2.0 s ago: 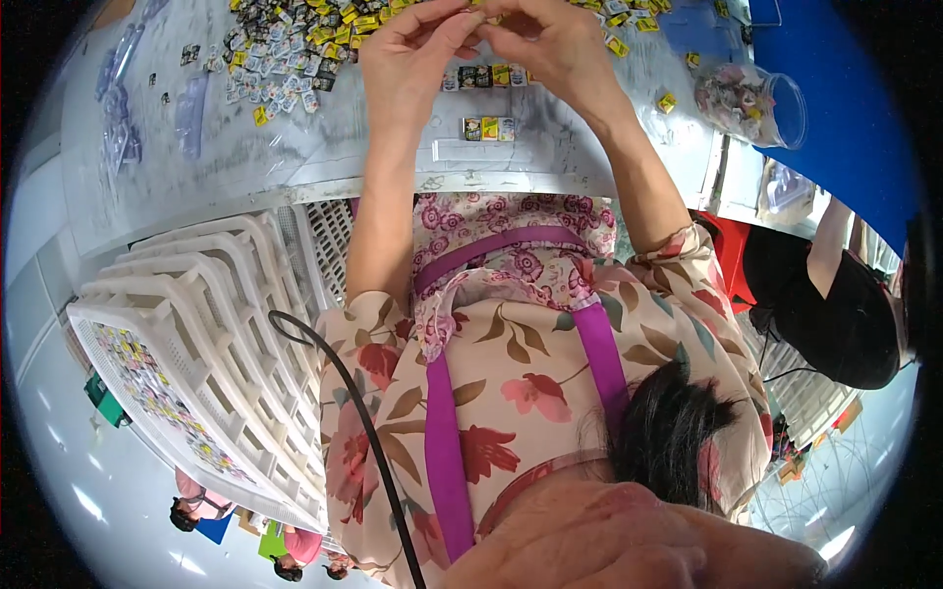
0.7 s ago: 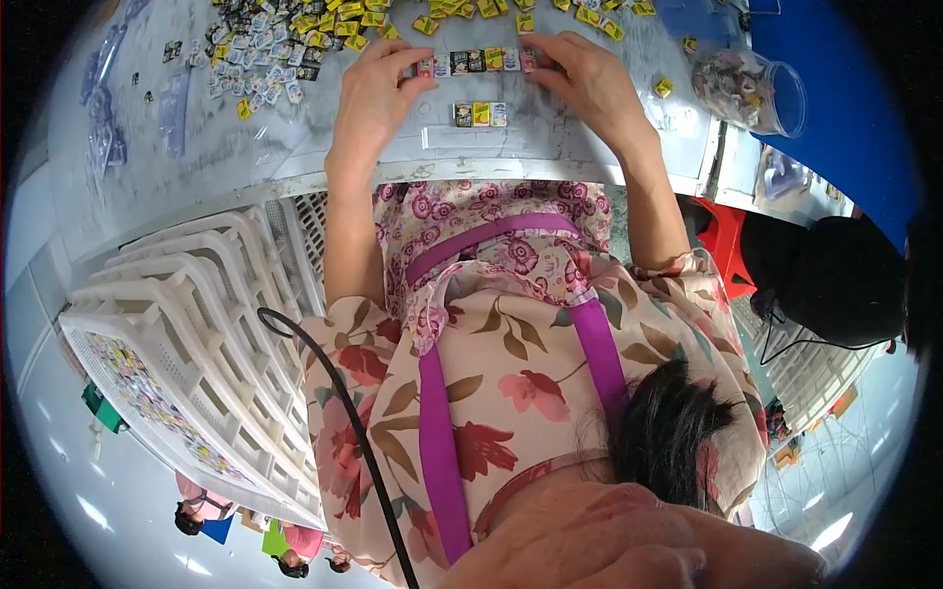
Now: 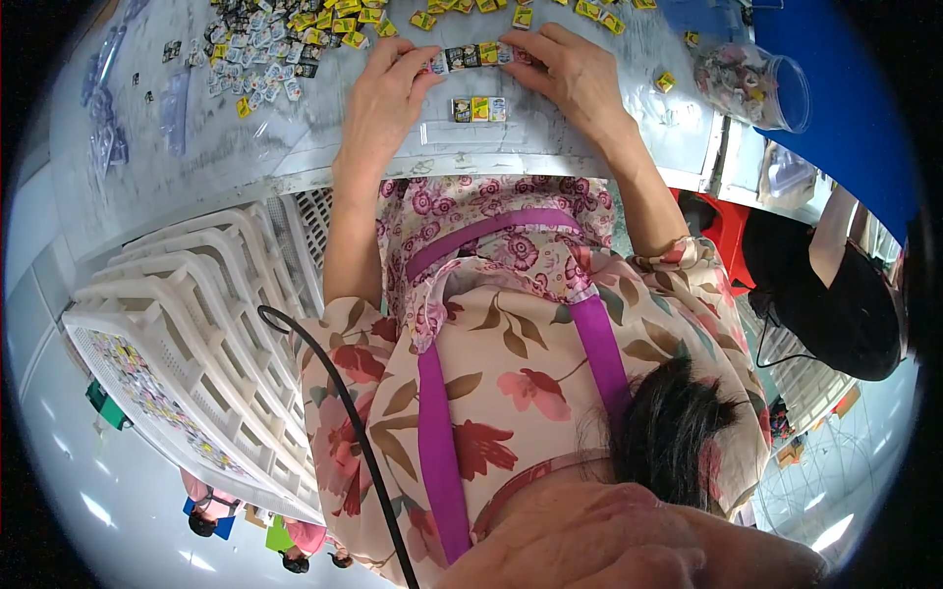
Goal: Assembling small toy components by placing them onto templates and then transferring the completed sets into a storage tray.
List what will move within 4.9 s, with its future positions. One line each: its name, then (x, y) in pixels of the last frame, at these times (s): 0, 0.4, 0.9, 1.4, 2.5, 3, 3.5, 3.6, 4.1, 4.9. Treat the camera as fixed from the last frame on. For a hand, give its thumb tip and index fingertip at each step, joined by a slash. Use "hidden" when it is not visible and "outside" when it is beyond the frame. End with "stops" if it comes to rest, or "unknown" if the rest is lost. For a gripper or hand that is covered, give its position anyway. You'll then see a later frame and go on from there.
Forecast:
row of small colorful toy tiles: (471, 56) (470, 68) (479, 119) (480, 132) (478, 119) (475, 121) stops
left hand: (435, 77)/(434, 49) (432, 89)/(431, 64) (436, 143)/(437, 115) (441, 150)/(438, 123) (488, 175)/(486, 131) (459, 160)/(456, 129) (451, 141)/(454, 124) (450, 140)/(454, 124) (449, 142)/(455, 125) (431, 114)/(424, 82)
right hand: (511, 66)/(507, 37) (511, 79)/(507, 50) (523, 134)/(519, 103) (523, 144)/(520, 116) (513, 165)/(509, 114) (510, 153)/(510, 95) (497, 144)/(490, 96) (498, 143)/(491, 97) (497, 142)/(492, 95) (494, 140)/(496, 72)

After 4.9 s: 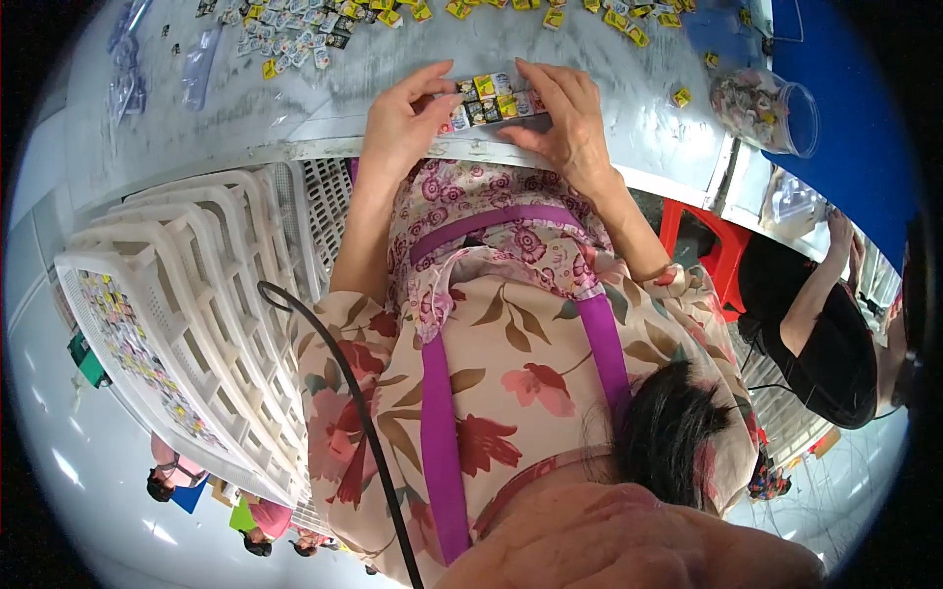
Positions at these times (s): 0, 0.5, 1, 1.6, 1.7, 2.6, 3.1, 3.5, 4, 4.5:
clear plastic blister tray: (488, 102) (376, 101) (266, 379) (256, 457) (259, 457) hidden hidden hidden hidden hidden
row of small colorful toy tiles: (491, 110) (401, 98) (281, 359) (261, 453) (264, 454) hidden hidden hidden hidden hidden
clear plastic blister tray: hidden hidden hidden hidden hidden hidden (200, 56) (199, 58) (444, 78) (502, 95)
left hand: (452, 97)/(448, 67) (346, 78)/(370, 50) (136, 428)/(122, 411) (250, 473)/(246, 463) (253, 470)/(249, 461) (182, 336)/(163, 331) (207, 75)/(203, 71) (198, 78)/(192, 82) (410, 95)/(418, 86) (486, 125)/(486, 115)
right hand: (509, 130)/(520, 64) (464, 124)/(480, 14) (497, 44)/(493, 3) (497, 48)/(495, 17) (497, 48)/(495, 17) (505, 63)/(501, 30) (490, 73)/(483, 45) (492, 73)/(482, 47) (581, 43)/(582, 23) outside

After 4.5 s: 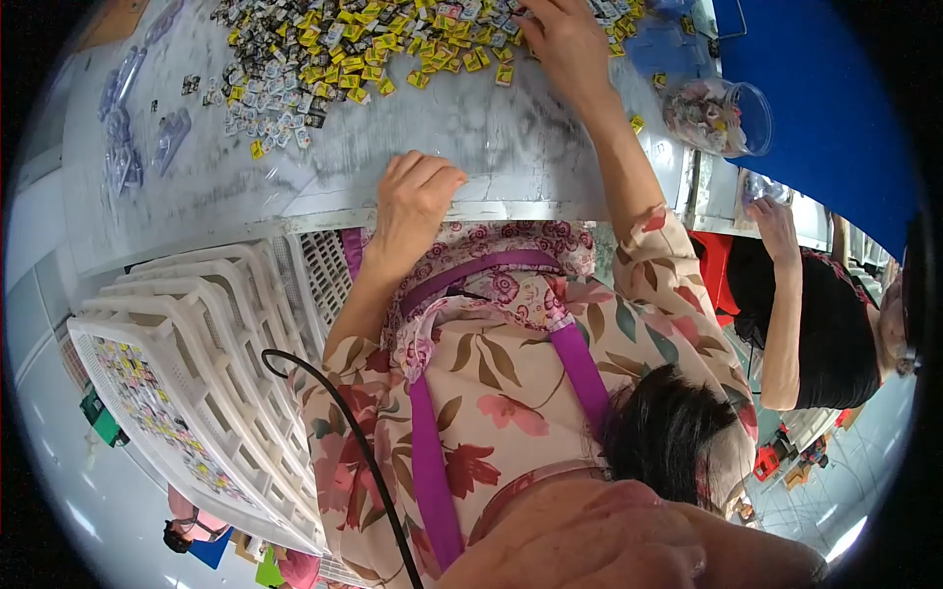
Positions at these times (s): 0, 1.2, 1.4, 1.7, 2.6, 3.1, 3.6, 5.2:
pink toy tile: hidden (505, 33) (500, 55) (462, 114) (473, 145) (468, 149) (463, 153) hidden
white toy tile: hidden hidden (437, 36) (433, 108) (459, 138) (451, 135) hidden hidden
left hand: (458, 187)/(457, 178) (448, 10)/outside (434, 51)/(422, 37) (430, 122)/(422, 110) (450, 142)/(449, 125) (450, 143)/(447, 127) (439, 137)/(441, 126) (429, 152)/(429, 135)
right hand: (523, 16)/outside (510, 40)/(511, 22) (501, 67)/(498, 40) (469, 128)/(451, 95) (483, 153)/(467, 121) (465, 144)/(461, 122) (471, 145)/(469, 127) (454, 158)/(431, 135)

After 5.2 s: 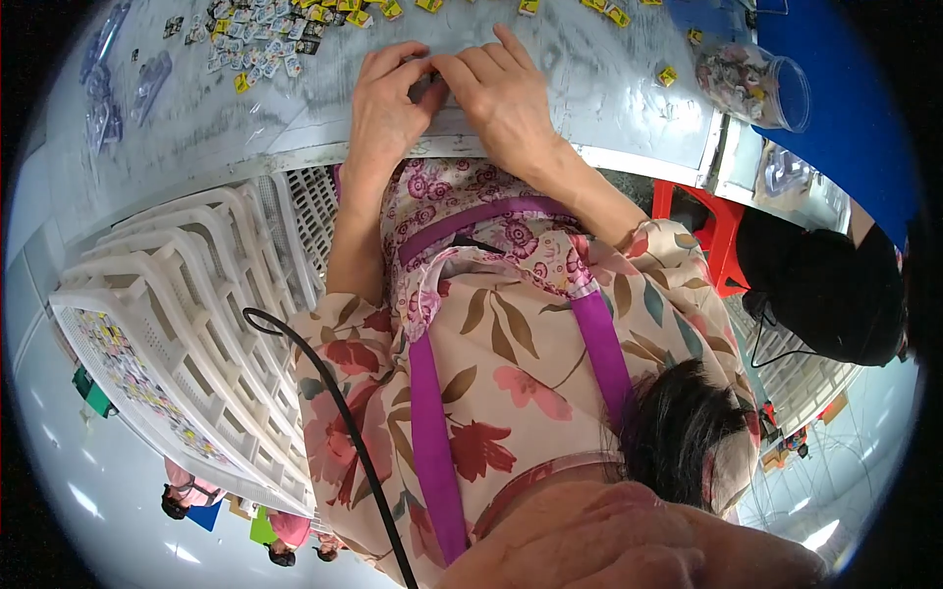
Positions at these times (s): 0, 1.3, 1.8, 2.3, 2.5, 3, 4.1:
pink toy tile: hidden (467, 78) (487, 83) stops
black toy tile: hidden hidden (313, 38) (322, 47) (315, 47) (349, 45) (454, 38)
black toy tile: hidden hidden hidden hidden (363, 37) (417, 31) (488, 34)
left hand: (436, 82)/(437, 64) (456, 90)/(458, 62) (315, 43)/(306, 26) (323, 54)/(319, 31) (327, 55)/(317, 33) (355, 52)/(340, 35) (442, 32)/(457, 16)
right hand: (465, 90)/(441, 62) (498, 83)/(489, 59) (382, 18)/(369, 8) (364, 28)/(353, 19) (374, 43)/(364, 27) (417, 41)/(411, 20) (485, 41)/(471, 18)

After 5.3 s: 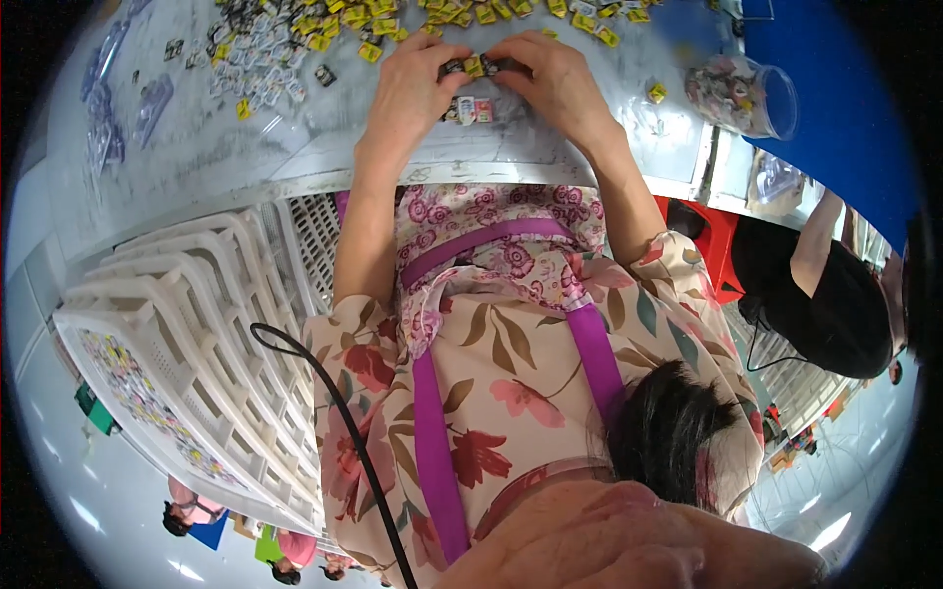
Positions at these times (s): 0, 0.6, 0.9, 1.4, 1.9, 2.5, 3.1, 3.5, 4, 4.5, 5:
pink toy tile: hidden hidden hidden hidden outside (442, 67) stops
left hand: (467, 78)/(466, 54) (469, 79)/(468, 50) (467, 77)/(467, 50) (448, 14)/outside outside (434, 62)/(429, 54) (450, 76)/(447, 52) (448, 74)/(447, 52) (455, 75)/(454, 53) (294, 57)/(289, 47) (373, 1)/outside
right hand: (505, 71)/(498, 49) outside (521, 57)/(518, 39) outside outside outside (541, 67)/(540, 53) (553, 57)/(549, 41) (568, 48)/(560, 32) (594, 36)/(590, 18) (585, 36)/(583, 18)

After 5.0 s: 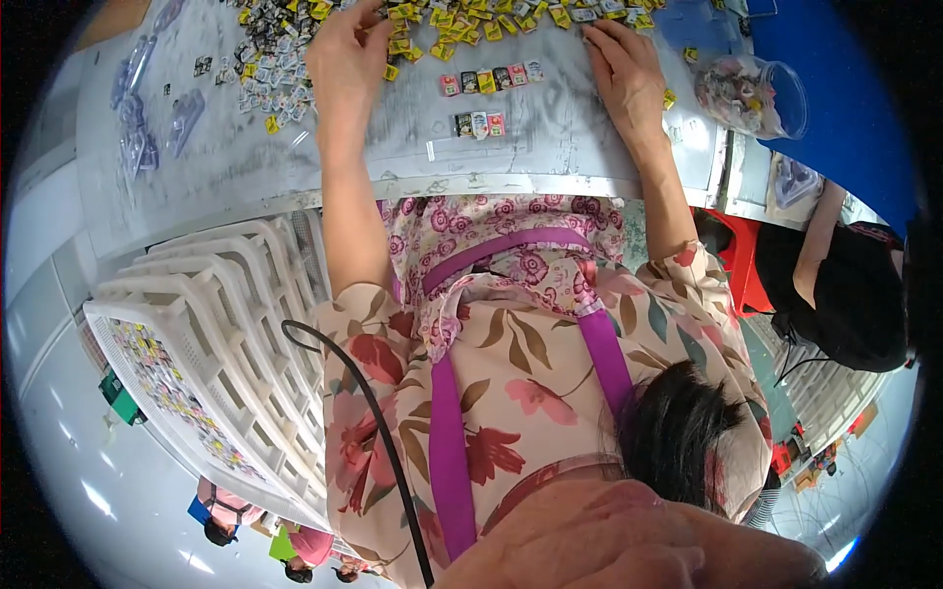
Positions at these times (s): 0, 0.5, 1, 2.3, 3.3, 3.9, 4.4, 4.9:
left hand: (385, 23)/(380, 4) outside outside (352, 9)/outside (476, 138)/(479, 116) (473, 145)/(476, 122) (447, 93)/(442, 68) (387, 62)/(386, 42)
right hand: (592, 45)/(588, 27) (592, 47)/(588, 28) (593, 45)/(589, 27) (592, 44)/(593, 27) (594, 42)/(594, 25) (594, 46)/(594, 29) (585, 53)/(581, 31) (542, 90)/(535, 56)

